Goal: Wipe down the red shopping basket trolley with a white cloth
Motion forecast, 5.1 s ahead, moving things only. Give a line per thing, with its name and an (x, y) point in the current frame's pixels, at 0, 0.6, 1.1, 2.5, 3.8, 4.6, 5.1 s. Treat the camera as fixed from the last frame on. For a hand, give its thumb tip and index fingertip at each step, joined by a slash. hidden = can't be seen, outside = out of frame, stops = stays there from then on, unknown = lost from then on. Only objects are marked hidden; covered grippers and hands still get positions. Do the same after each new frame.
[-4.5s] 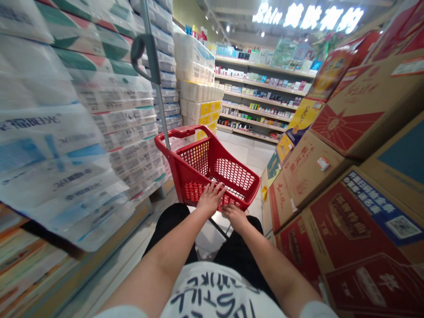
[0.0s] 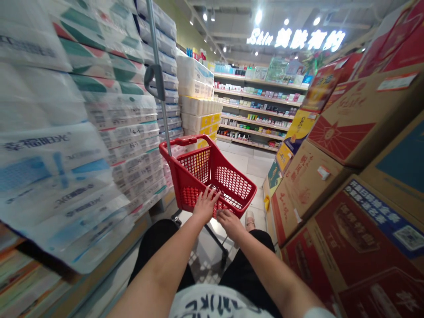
red shopping basket trolley: (209, 178) (207, 178) (208, 179) (214, 182) (215, 180) (218, 176) (218, 175)
white cloth: hidden (226, 203) (230, 205) (226, 210) (228, 207) (224, 219) (225, 216)
left hand: (211, 206)/(219, 192) (210, 205)/(219, 192) (211, 206)/(219, 193) (209, 215)/(218, 202) (214, 213)/(224, 202) (217, 212)/(226, 199) (221, 210)/(226, 199)

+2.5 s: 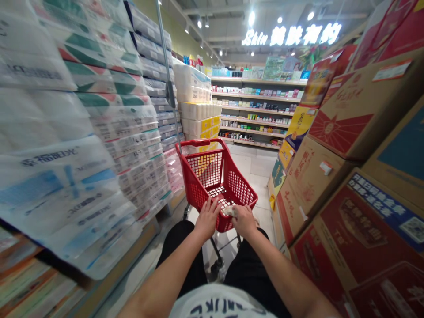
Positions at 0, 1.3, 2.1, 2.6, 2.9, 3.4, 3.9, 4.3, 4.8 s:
white cloth: (229, 211) (231, 208) (228, 220) (228, 217) (228, 221) (226, 219) (227, 221) (227, 218) (226, 222)
left hand: (213, 217)/(221, 204) (218, 214)/(227, 203) (220, 213)/(228, 200) (225, 212)/(229, 201) (225, 210)/(229, 201) (225, 209)/(230, 201) (227, 204)/(230, 202) stops
right hand: (236, 217)/(233, 210) (238, 216)/(231, 205) (231, 221)/(225, 216) (232, 220)/(226, 214) (232, 222)/(225, 218) stops

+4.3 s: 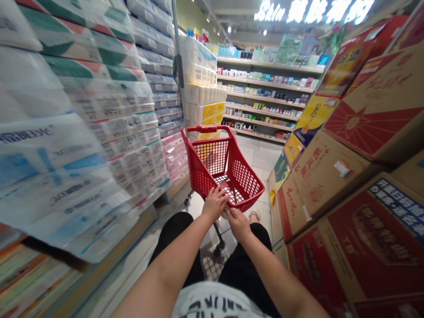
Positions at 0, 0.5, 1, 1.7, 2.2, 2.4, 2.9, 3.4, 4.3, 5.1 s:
white cloth: (226, 214) (225, 217) (226, 219) (226, 219) (227, 216) (227, 216) (228, 213) (228, 213) (230, 209) (233, 209)
right hand: (229, 216)/(225, 213) (230, 219)/(224, 213) (229, 219)/(223, 214) (230, 221)/(224, 215) (231, 219)/(225, 213) (230, 219)/(225, 213) (232, 218)/(227, 214) (233, 218)/(228, 209) (233, 213)/(229, 203) (238, 211)/(232, 203)

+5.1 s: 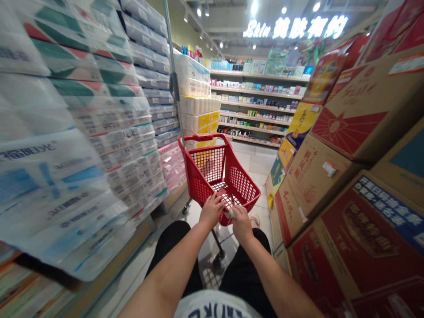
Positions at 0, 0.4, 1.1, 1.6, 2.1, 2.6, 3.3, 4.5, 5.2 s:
white cloth: (231, 214) (231, 212) (230, 214) (235, 213) (233, 212) (236, 210) (241, 209) (220, 214) (225, 214)
left hand: (224, 205)/(227, 203) (224, 205)/(227, 203) (223, 207)/(226, 204) (223, 206)/(226, 204) (223, 206)/(227, 204) (223, 206)/(226, 204) (224, 206)/(227, 205) (210, 209)/(211, 211) (214, 209)/(214, 210)
right hand: (235, 216)/(229, 208) (237, 213)/(233, 203) (234, 215)/(230, 205) (241, 214)/(235, 204) (236, 213)/(230, 206) (241, 209)/(235, 204) (245, 209)/(240, 207) (224, 218)/(215, 212) (228, 219)/(220, 213)

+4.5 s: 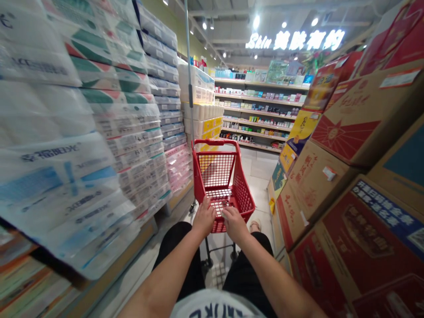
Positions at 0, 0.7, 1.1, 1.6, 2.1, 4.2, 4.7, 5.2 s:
white cloth: (224, 215) (228, 215) (243, 213) (238, 215) (243, 213) hidden (242, 231) (240, 232)
left hand: (215, 210)/(215, 212) (218, 210)/(218, 211) (218, 210)/(218, 212) (218, 211)/(218, 213) (219, 211)/(220, 213) (226, 212)/(227, 216) stops
right hand: (228, 218)/(219, 213) (232, 220)/(224, 214) (246, 214)/(239, 209) (242, 216)/(235, 211) (245, 214)/(239, 211) unknown

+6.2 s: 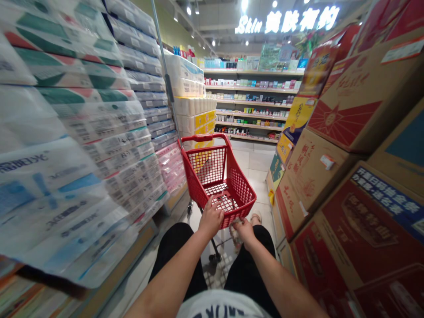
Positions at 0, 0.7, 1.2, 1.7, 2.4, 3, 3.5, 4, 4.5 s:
white cloth: (235, 231) (240, 231) (240, 229) (239, 229) (233, 231) (233, 227) (231, 217) (214, 210) (210, 220)
left hand: (223, 210)/(224, 215) (223, 210)/(223, 215) (223, 210)/(224, 214) (223, 210)/(223, 214) (223, 210)/(224, 213) (221, 216)/(228, 211) (212, 210)/(214, 210) (207, 210)/(211, 209) (203, 214)/(206, 213)
right hand: (235, 223)/(238, 218) (241, 218)/(243, 216) (242, 216)/(244, 214) (240, 217)/(241, 214) (235, 219)/(236, 217) (232, 223)/(232, 218) (218, 226)/(212, 224) (216, 213)/(213, 205) (214, 224)/(209, 215)

